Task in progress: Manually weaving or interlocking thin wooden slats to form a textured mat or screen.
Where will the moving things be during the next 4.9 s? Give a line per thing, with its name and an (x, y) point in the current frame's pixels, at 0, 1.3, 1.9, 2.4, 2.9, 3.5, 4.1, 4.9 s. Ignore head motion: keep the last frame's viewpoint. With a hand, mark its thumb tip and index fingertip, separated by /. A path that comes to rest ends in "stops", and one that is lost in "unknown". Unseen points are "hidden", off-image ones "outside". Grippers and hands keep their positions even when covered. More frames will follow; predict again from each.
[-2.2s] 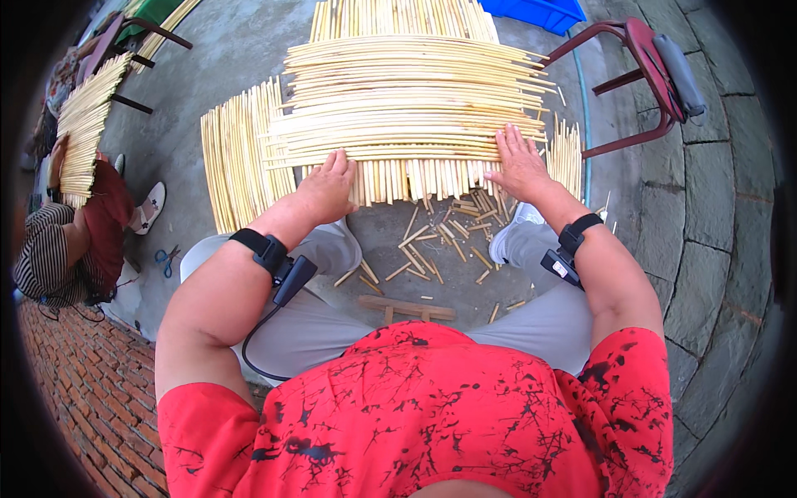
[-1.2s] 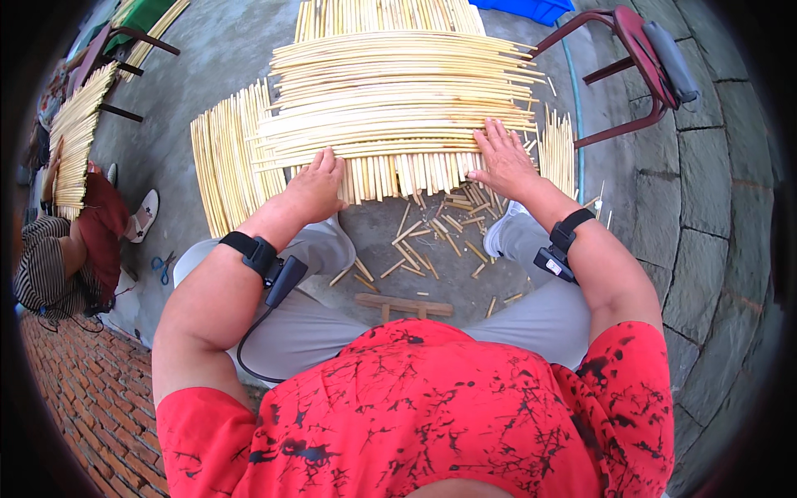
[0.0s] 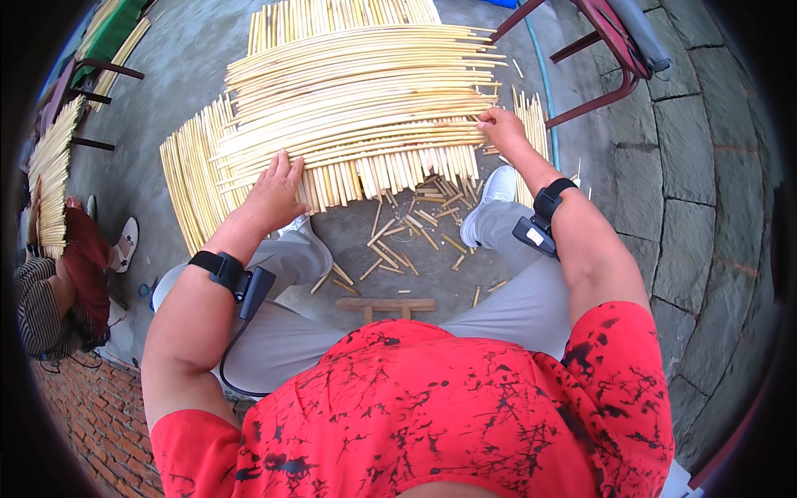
layer of long thin wooden slats: (359, 95) (347, 102) (355, 93) (380, 84) (380, 84) (380, 84) (380, 84) (357, 91)
single thin wooden slat: hidden (358, 138) (351, 123) (575, 61) (585, 220) (573, 192) (593, 220) hidden
left hand: (304, 207)/(298, 157) (304, 215)/(298, 164) (302, 212)/(298, 159) (305, 209)/(306, 153) (296, 191)/(305, 140) (318, 213)/(323, 161) (290, 213)/(288, 165) (321, 211)/(313, 161)
right hand: (477, 125)/(482, 121) (482, 124)/(483, 126) (479, 108)/(482, 110) (644, 165)/(641, 163) (555, 254)/(552, 251) (587, 265)/(586, 265) (625, 262)/(622, 264) (408, 194)/(417, 148)

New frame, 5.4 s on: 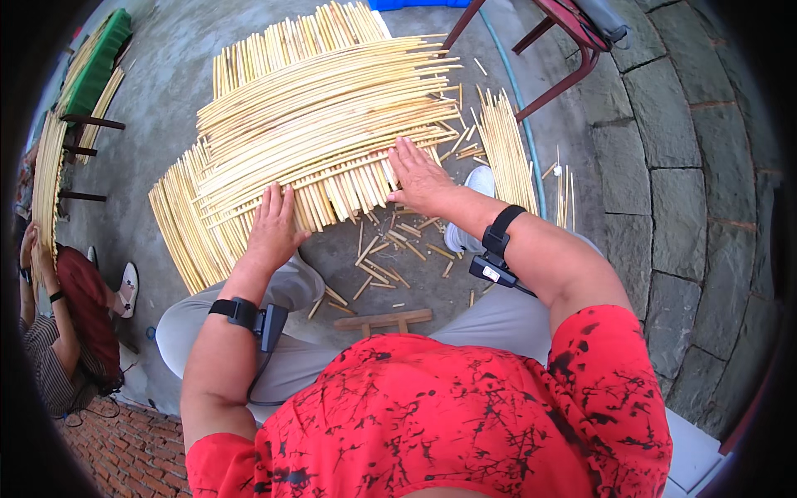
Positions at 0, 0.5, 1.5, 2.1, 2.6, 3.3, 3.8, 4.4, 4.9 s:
layer of long thin wooden slats: (327, 122) (326, 125) (323, 122) (327, 113) (331, 109) (325, 103) (327, 115) (327, 115) (327, 108)

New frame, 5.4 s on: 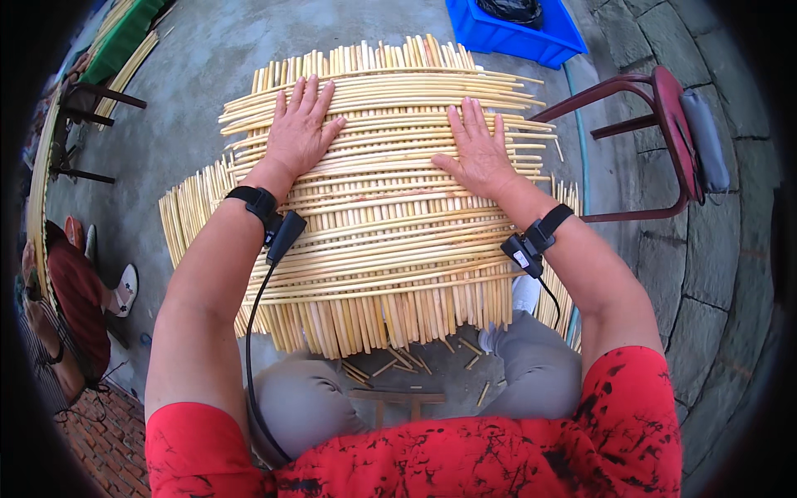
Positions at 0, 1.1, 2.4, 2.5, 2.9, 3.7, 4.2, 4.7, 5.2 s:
layer of long thin wooden slats: (386, 178) (383, 162) (385, 165) (384, 167) (379, 168) (381, 158) (378, 155) (365, 170) (366, 169)
left hand: (340, 118)/(329, 82) (334, 99)/(324, 68) (331, 171)/(330, 124) (333, 172)/(332, 123) unknown
right hand: (432, 159)/(454, 109) (428, 147)/(443, 101) (451, 165)/(464, 118) unknown

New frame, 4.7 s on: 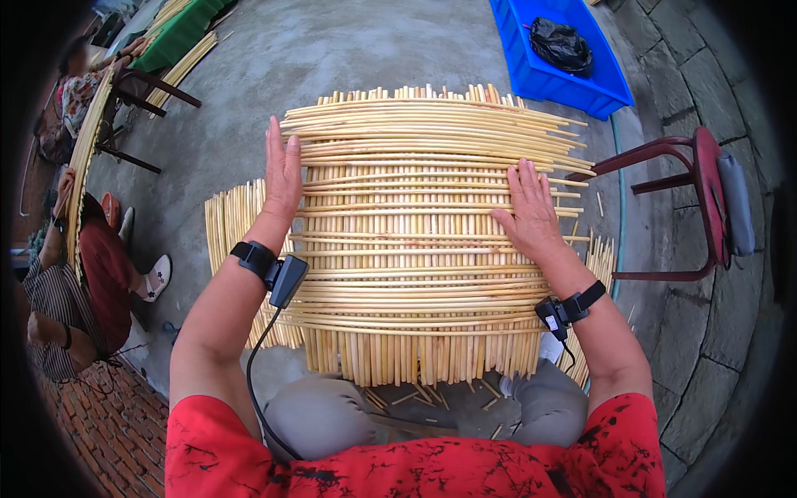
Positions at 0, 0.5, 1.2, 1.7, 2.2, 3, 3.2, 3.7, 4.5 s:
layer of long thin wooden slats: (417, 209) (416, 206) (422, 203) (430, 195) (429, 197) (426, 214) (425, 213) (436, 198) (438, 204)
left hand: (301, 139)/(286, 120) (268, 126)/(282, 125) (276, 109)/(296, 113) (277, 99)/(294, 105) (278, 155)/(271, 135) (365, 243)/(362, 191) (360, 254)/(361, 205) (370, 237)/(369, 187) (360, 273)/(367, 220)

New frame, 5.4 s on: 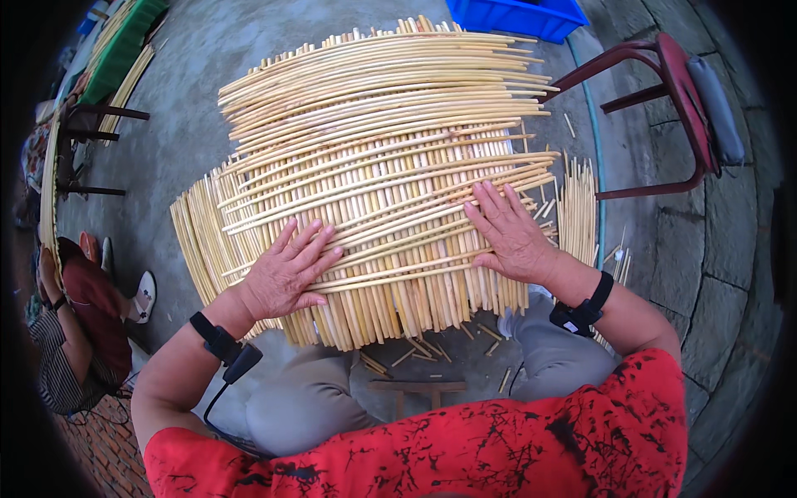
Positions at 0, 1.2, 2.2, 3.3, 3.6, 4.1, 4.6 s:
layer of long thin wooden slats: (380, 147) (381, 133) (383, 127) (380, 122) (380, 122) (381, 122) (374, 136)
left hand: (325, 295)/(331, 237) (352, 194)/(347, 138) (303, 82)/(289, 49) (333, 95)/(313, 55) unknown
right hand: (474, 261)/(469, 200) (461, 200)/(468, 145) (472, 181)/(480, 129) (470, 172)/(478, 121) unknown

